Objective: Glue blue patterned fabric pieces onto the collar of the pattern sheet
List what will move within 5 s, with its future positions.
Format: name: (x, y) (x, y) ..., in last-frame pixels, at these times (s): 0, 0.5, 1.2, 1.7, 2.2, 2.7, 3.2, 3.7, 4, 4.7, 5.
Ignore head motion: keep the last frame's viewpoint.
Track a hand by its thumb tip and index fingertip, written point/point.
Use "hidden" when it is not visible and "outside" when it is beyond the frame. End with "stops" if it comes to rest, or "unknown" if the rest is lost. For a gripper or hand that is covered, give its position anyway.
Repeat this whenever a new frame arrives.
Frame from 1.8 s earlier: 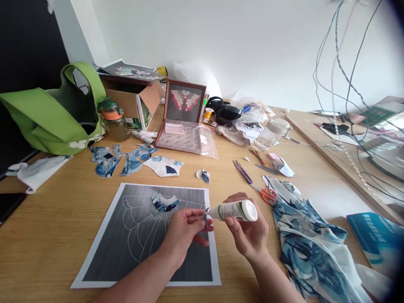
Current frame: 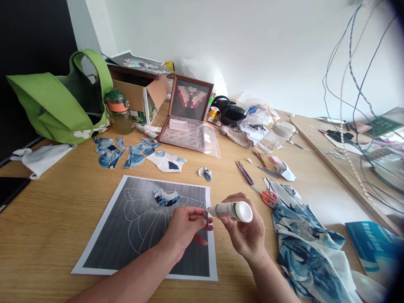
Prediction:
right hand: (220, 216)/(224, 210) (221, 216)/(224, 210) (220, 216)/(224, 210) (221, 217)/(224, 212) (224, 213)/(228, 208) (228, 211)/(232, 206) (226, 215)/(230, 208) (226, 213)/(230, 207) (225, 217)/(229, 210) (223, 219)/(226, 210) (222, 220)/(225, 212)

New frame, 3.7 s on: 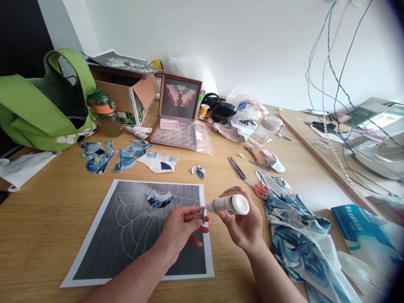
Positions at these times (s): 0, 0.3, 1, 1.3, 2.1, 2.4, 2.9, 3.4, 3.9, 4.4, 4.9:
white glue bottle: (229, 205) (226, 207) (223, 207) (222, 208) (221, 213) (226, 212) (231, 204) (228, 209) (222, 213) (222, 216) (219, 218)
left hand: (208, 220)/(205, 209) (206, 219)/(204, 209) (208, 219)/(204, 211) (207, 217)/(203, 209) (204, 213)/(199, 215) (202, 215)/(198, 213) (202, 217)/(199, 215) (202, 216)/(199, 214) stops
right hand: (218, 210)/(221, 203) (217, 214)/(220, 206) (214, 215)/(217, 206) (213, 216)/(216, 209) (212, 224)/(214, 215) (219, 220)/(219, 212) (221, 209)/(224, 201) (220, 217)/(221, 208) (213, 223)/(215, 212) (214, 226)/(214, 214) (211, 229)/(211, 215)

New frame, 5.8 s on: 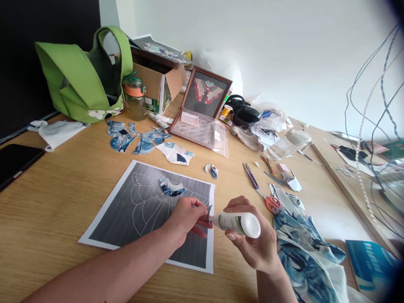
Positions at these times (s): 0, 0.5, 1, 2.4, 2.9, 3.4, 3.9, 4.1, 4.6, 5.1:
white glue bottle: (236, 223) (232, 222) (232, 222) (231, 222) (232, 221) (233, 222) (237, 220) (234, 219) (256, 205) (253, 182)
right hand: (226, 232)/(227, 218) (224, 233)/(224, 218) (223, 231)/(224, 218) (221, 231)/(222, 218) (222, 230)/(224, 218) (224, 232)/(224, 218) (227, 230)/(226, 217) (225, 228)/(225, 216) (260, 209)/(251, 202) (257, 190)/(261, 190)

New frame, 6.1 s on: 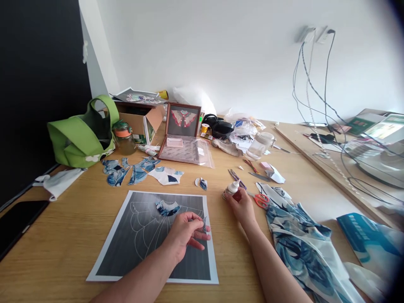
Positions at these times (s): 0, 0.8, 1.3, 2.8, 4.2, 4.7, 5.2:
small curved blue fabric piece: (205, 224) (207, 224) (208, 225) (202, 215) (212, 197) (214, 200) (219, 203)
left hand: (206, 223)/(202, 221) (206, 223)/(203, 221) (204, 226)/(203, 224) (199, 218)/(199, 216) (200, 207)/(202, 209) (189, 178)/(188, 174) (185, 173)/(182, 170)
right hand: (224, 194)/(230, 189) (229, 202)/(230, 202) (215, 219)/(211, 219) (208, 209)/(206, 212) (220, 196)/(223, 202) (222, 195)/(224, 205) (227, 199)/(227, 208)

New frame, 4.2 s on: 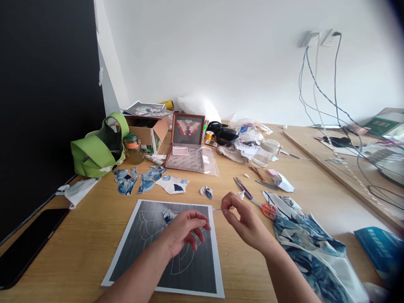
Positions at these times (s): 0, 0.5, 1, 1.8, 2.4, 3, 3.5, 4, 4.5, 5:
small curved blue fabric piece: (217, 210) (218, 213) (223, 215) (220, 217) (212, 212) (213, 213) (211, 213) stops
white fabric cutout with blue patches: (172, 184) (169, 185) (166, 184) (181, 192) (182, 195) (183, 195) (183, 195) (184, 194) (181, 196) (186, 193)
left hand: (206, 219)/(208, 220) (195, 187)/(194, 183) (191, 182)/(188, 179) (175, 181)/(173, 182) (180, 186)/(183, 182) (185, 187)/(189, 185) (183, 187)/(194, 182) (183, 185)/(192, 182) (190, 183)/(187, 183) (184, 184)/(195, 183)
right hand: (224, 208)/(227, 214) (226, 208)/(228, 218) (230, 211)/(231, 220) (226, 214)/(227, 221) (218, 212)/(220, 219) (219, 214)/(221, 220) (218, 214)/(220, 220) stops

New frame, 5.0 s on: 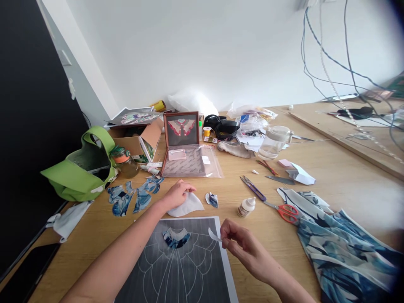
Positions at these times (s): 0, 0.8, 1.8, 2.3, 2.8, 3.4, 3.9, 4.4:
small curved blue fabric piece: (213, 236) (211, 227) (182, 192) stops
left hand: (182, 195)/(195, 192) (168, 204)/(181, 203) (165, 195)/(175, 192) (168, 195)/(178, 195) (170, 197)/(179, 196) (172, 196)/(180, 198) (171, 199)/(180, 199) (171, 200)/(180, 201)
right hand: (221, 236)/(226, 244) (217, 229)/(221, 237) (189, 195)/(187, 196) stops

